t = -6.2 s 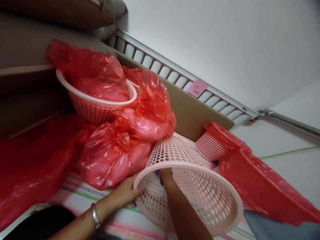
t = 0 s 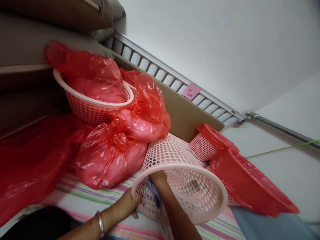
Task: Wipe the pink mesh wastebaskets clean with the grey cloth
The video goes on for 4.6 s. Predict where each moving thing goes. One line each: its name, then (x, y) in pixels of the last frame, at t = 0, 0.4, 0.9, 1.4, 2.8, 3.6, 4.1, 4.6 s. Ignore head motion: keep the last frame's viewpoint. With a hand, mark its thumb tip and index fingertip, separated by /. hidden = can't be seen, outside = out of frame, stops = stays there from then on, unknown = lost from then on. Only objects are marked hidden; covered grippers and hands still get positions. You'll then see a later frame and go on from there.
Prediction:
pink mesh wastebasket: (177, 178) (175, 181) (176, 179) (175, 177) (179, 179) (179, 185) (180, 179) (176, 181)
grey cloth: (154, 190) (146, 200) (149, 192) (152, 186) (153, 181) (146, 191) (149, 190) (152, 190)
left hand: (145, 194)/(148, 190) (141, 191)/(146, 184) (139, 187)/(143, 188) (141, 189)/(144, 186) (146, 191)/(147, 186) (146, 192)/(148, 187) (146, 194)/(148, 188) (145, 192)/(146, 189)
right hand: (151, 171)/(150, 168) (150, 211)/(147, 197) unknown

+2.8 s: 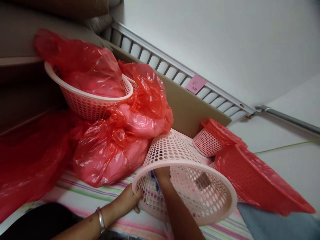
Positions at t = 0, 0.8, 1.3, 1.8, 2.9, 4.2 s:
pink mesh wastebasket: (182, 177) (182, 182) (183, 177) (178, 179) (183, 180) (178, 189)
grey cloth: (155, 178) (148, 187) (151, 187) (154, 186) hidden (161, 198)
left hand: (147, 188)/(148, 183) (147, 189)/(150, 184) (147, 192)/(150, 185) (146, 189)/(147, 186) (148, 190)/(151, 184) (162, 220)/(151, 198)
right hand: (153, 161)/(153, 161) (154, 186)/(155, 176) unknown

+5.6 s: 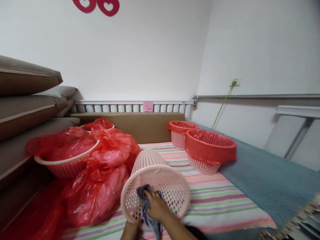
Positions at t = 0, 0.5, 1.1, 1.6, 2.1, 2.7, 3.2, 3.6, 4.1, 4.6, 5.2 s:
grey cloth: (146, 201) (142, 197) (144, 182) (141, 198) (142, 206) (147, 188) (147, 188) (146, 219) (145, 190) (147, 187) (143, 213)
right hand: (150, 213)/(145, 191) (147, 201)/(143, 190) (143, 171)/(143, 168) (143, 195)/(141, 189) (148, 204)/(145, 200) (148, 179)/(146, 175) (146, 179)/(144, 176) (151, 219)/(147, 213) (147, 180)/(145, 176) (146, 177)/(145, 174) (147, 212)/(144, 207)

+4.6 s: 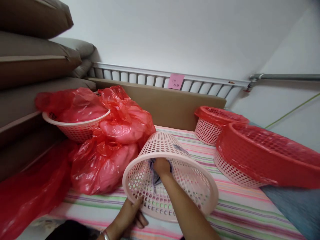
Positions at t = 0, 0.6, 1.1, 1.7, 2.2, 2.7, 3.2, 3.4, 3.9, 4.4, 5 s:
pink mesh wastebasket: (168, 175) (166, 176) (166, 177) (165, 178) (165, 177) (162, 179) (162, 179) (162, 176) (167, 175) (163, 178) (164, 178)
grey cloth: (155, 173) (147, 201) (147, 201) (147, 186) (151, 173) (139, 209) (137, 196) (138, 192) (151, 169) (141, 196) (153, 203)
left hand: (144, 193)/(146, 203) (145, 195)/(145, 198) (142, 192)/(144, 200) (139, 194)/(140, 203) (138, 192)/(139, 207) (138, 196)/(139, 188) (136, 192)/(137, 184) (136, 189)/(139, 194) (135, 191)/(138, 200) (136, 190)/(139, 198) (142, 203)/(139, 205)
right hand: (157, 163)/(155, 158) (151, 203)/(148, 195) (152, 205)/(149, 195) (151, 183)/(149, 175) (150, 155)/(151, 148) (143, 222)/(141, 207) (140, 197)/(141, 185) (142, 190)/(143, 179) (153, 158)/(155, 152) (145, 194)/(145, 186) (163, 204)/(157, 195)

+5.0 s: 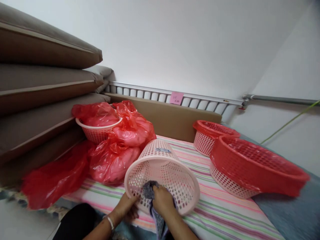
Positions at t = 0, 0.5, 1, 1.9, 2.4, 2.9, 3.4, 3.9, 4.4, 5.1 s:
pink mesh wastebasket: (161, 176) (167, 177) (169, 176) (166, 178) (167, 176) (166, 178) (167, 177) (165, 176) (161, 175) (167, 175)
grey cloth: (151, 197) (151, 190) (155, 176) (151, 194) (153, 181) (150, 198) (153, 174) (147, 191) (147, 195) (151, 197)
left hand: (142, 192)/(140, 197) (149, 194)/(147, 210) (148, 198)/(146, 214) (149, 197)/(147, 211) (147, 200)/(146, 215) (149, 194)/(150, 204) (150, 197)/(146, 212) (151, 196)/(150, 206) (142, 189)/(141, 199) (148, 187)/(149, 202)
right hand: (159, 198)/(155, 191) (155, 186)/(153, 181) (154, 161)/(153, 157) (156, 190)/(155, 184) (156, 171)/(155, 168) (154, 201)/(152, 192) (154, 160)/(155, 155) (151, 189)/(151, 183) (156, 195)/(153, 190) (157, 199)/(154, 192)

